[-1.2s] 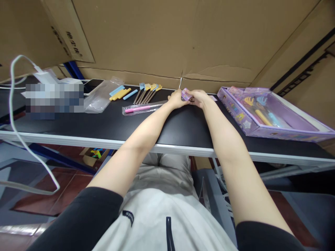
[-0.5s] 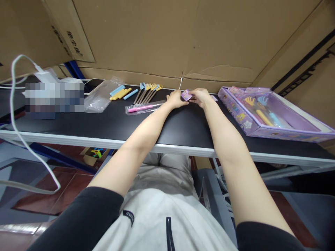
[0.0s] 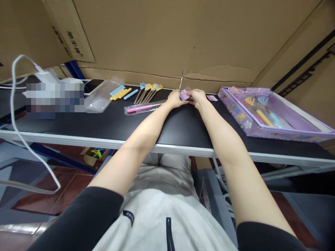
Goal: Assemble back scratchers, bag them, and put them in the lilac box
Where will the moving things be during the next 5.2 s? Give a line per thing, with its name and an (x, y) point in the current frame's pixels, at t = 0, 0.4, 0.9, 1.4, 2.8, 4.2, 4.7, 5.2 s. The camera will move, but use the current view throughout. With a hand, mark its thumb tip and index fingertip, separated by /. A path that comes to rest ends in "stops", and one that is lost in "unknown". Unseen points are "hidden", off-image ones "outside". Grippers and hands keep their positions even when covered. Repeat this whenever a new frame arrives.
pink back scratcher in clear bag: (153, 106) (153, 106) (162, 104) (164, 104) (160, 92) (154, 85) (155, 81) (155, 85)
small purple label card: (184, 95) (183, 94) (189, 94) (184, 96) (148, 69) (130, 67) (133, 69) (137, 75)
left hand: (185, 103)/(181, 94) (186, 101)/(181, 94) (185, 105)/(182, 93) (176, 100)/(174, 95) (163, 91)/(160, 89) (158, 85)/(154, 86) unknown
right hand: (185, 94)/(189, 92) (180, 95)/(186, 94) (191, 94)/(190, 91) (183, 97)/(182, 95) (166, 95)/(169, 97) (170, 93)/(171, 87) (168, 97)/(167, 87) (167, 97)/(167, 92)

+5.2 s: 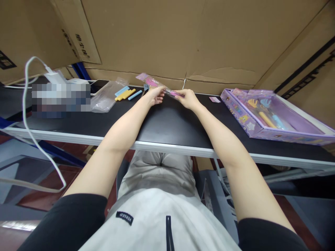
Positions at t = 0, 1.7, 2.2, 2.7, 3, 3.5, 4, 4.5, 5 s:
pink back scratcher in clear bag: (160, 86) (281, 110) (272, 110) stops
small purple label card: (142, 77) hidden (266, 90) stops
left hand: (167, 88)/(164, 91) (156, 94)/(153, 94) (157, 94)/(155, 93) (157, 94)/(154, 92) (157, 94)/(154, 92) (156, 94)/(153, 93) (156, 94)/(154, 92) (155, 96)/(154, 95) (159, 100)/(156, 94)
right hand: (170, 98)/(170, 93) (278, 110)/(290, 109) (260, 111)/(263, 118) unknown

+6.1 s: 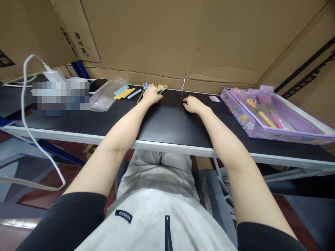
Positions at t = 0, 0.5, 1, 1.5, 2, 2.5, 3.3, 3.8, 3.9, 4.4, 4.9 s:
yellow back scratcher claw with metal shaft: (163, 90) (165, 85) (184, 92) (183, 96) (183, 95) (183, 94) (183, 94) (190, 91) (191, 91) (194, 88) (195, 86)
yellow handle grip: (129, 93) (129, 93) (129, 93) (131, 92) (133, 91) (134, 84) (133, 84) (159, 92) (160, 93) (162, 91) (163, 87)
left hand: (160, 97)/(156, 95) (162, 90)/(159, 93) (179, 101)/(176, 102) (152, 83)/(146, 77) (139, 89)/(125, 88) (135, 89)/(129, 83) (138, 89)/(132, 83) (153, 93)/(155, 90) (154, 95)/(156, 92) (156, 94)/(158, 91) (163, 91)/(158, 88)
right hand: (184, 104)/(182, 102) (183, 103)/(180, 101) (180, 90)/(179, 94) (181, 94)/(178, 96) (181, 94)/(178, 96) (182, 93)/(179, 95) (181, 93)/(179, 94) (183, 88)/(186, 89) (185, 86)/(187, 88) (189, 81)/(190, 86) (192, 79)/(192, 84)

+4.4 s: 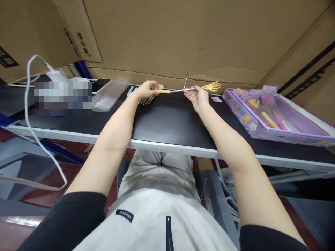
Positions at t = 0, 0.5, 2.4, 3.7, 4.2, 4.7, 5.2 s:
yellow back scratcher claw with metal shaft: (196, 89) (197, 87) (194, 87) (198, 86) (186, 92) stops
yellow handle grip: (163, 91) (164, 88) (162, 88) (172, 88) (165, 89) (163, 88) (159, 88)
left hand: (158, 95)/(159, 91) (165, 91)/(160, 88) (167, 90)/(157, 87) (170, 91)/(165, 89) (163, 91)/(157, 89) (161, 80)/(151, 85) (160, 78)/(147, 84)
right hand: (191, 81)/(192, 87) (194, 80)/(194, 84) (199, 74)/(186, 85) (198, 69)/(183, 81) (179, 93)/(182, 95) stops

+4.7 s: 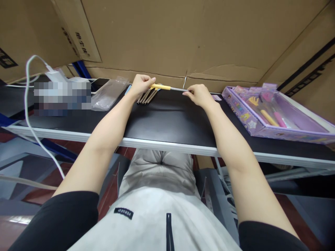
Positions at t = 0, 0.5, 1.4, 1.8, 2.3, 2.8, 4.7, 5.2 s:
yellow back scratcher claw with metal shaft: (186, 91) (184, 90) (184, 89) (185, 86) (187, 91) (169, 93) stops
yellow handle grip: (162, 86) (158, 87) (158, 87) (161, 84) (174, 99) (164, 100) (163, 105) (163, 105)
left hand: (160, 79)/(150, 84) (159, 77)/(146, 83) (159, 71)/(152, 85) (159, 77)/(152, 85) (173, 101)/(170, 105) (164, 101)/(161, 100) unknown
right hand: (178, 92)/(184, 95) (177, 93)/(182, 96) (181, 91)/(183, 96) (184, 88)/(182, 91) (192, 90)/(185, 87) (186, 102)/(183, 101) stops

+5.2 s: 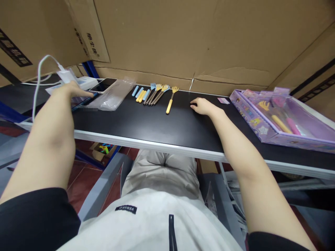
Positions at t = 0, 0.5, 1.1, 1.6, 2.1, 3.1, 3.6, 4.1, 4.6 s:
yellow back scratcher claw with metal shaft: (173, 96) (173, 96) (173, 96) (173, 96) (173, 95) (181, 97) (190, 91) (198, 87) (197, 88)
yellow handle grip: (169, 107) (169, 107) (169, 107) (169, 107) (168, 107) (168, 101) (171, 98) (174, 96) (174, 97)

